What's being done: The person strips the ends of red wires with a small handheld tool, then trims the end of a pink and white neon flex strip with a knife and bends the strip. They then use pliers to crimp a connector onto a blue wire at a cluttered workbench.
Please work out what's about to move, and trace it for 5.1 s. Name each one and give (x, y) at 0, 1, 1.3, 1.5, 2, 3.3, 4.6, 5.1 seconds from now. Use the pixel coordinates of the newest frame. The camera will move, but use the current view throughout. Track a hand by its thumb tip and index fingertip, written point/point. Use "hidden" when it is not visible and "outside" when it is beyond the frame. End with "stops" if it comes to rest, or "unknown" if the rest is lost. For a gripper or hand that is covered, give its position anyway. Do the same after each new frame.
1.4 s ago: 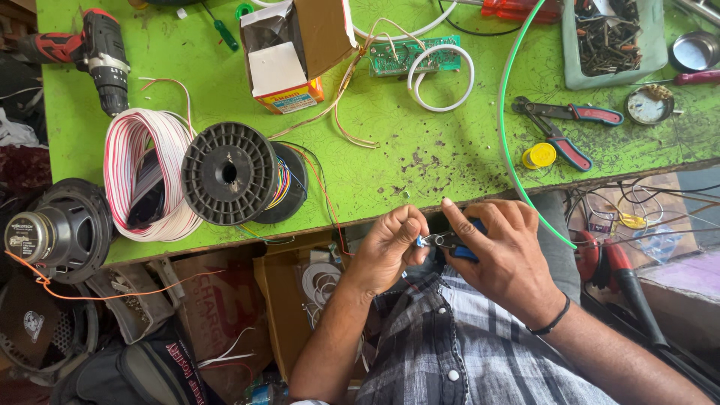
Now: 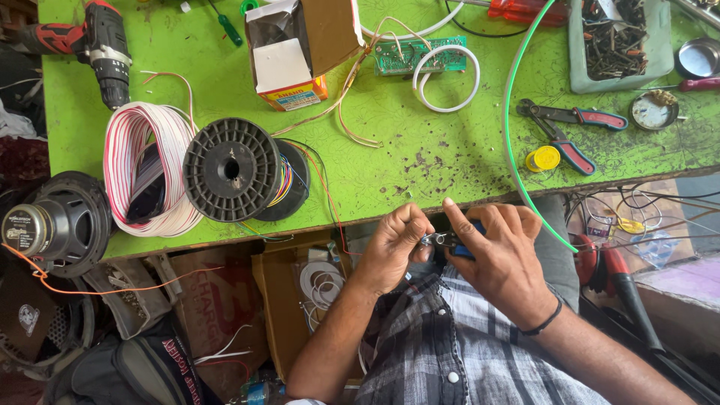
blue-handled cutting pliers: (459, 241) (466, 237) (468, 239) (468, 240) (467, 242) (463, 247) (456, 260) (465, 244)
short white neon flex strip: (419, 244) (405, 233) (402, 227) (398, 228) (393, 232) (392, 231) (393, 233) (397, 234)
left hand: (421, 220)/(426, 234) (407, 220)/(415, 220) (420, 230)/(428, 226) (425, 234)/(429, 228) (430, 239)/(430, 228) (424, 234)/(423, 229) (422, 238)/(412, 230) (428, 241)/(421, 233)
right hand: (447, 257)/(444, 200) (444, 251)/(452, 201) (447, 252)/(456, 197) (447, 253)/(456, 198) (448, 256)/(451, 203) (437, 258)/(448, 203) (448, 273)/(442, 212) (459, 261)/(453, 196)

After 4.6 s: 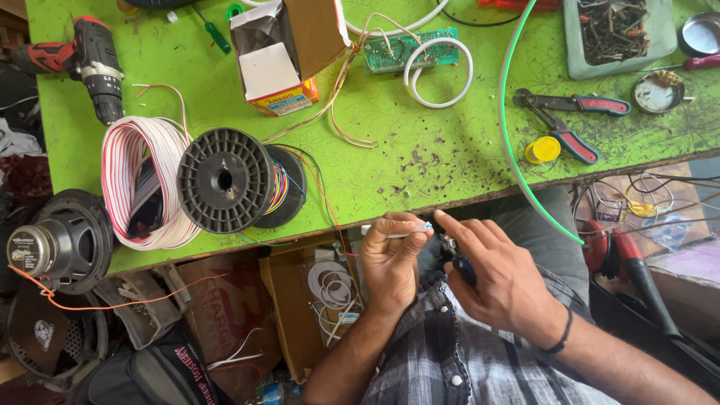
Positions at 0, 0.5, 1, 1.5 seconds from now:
blue-handled cutting pliers: (459, 258) (467, 241) (469, 239) (459, 244)
right hand: (451, 271)/(441, 210) (462, 258)/(452, 193) (468, 259)/(449, 197) (456, 262)/(443, 199)

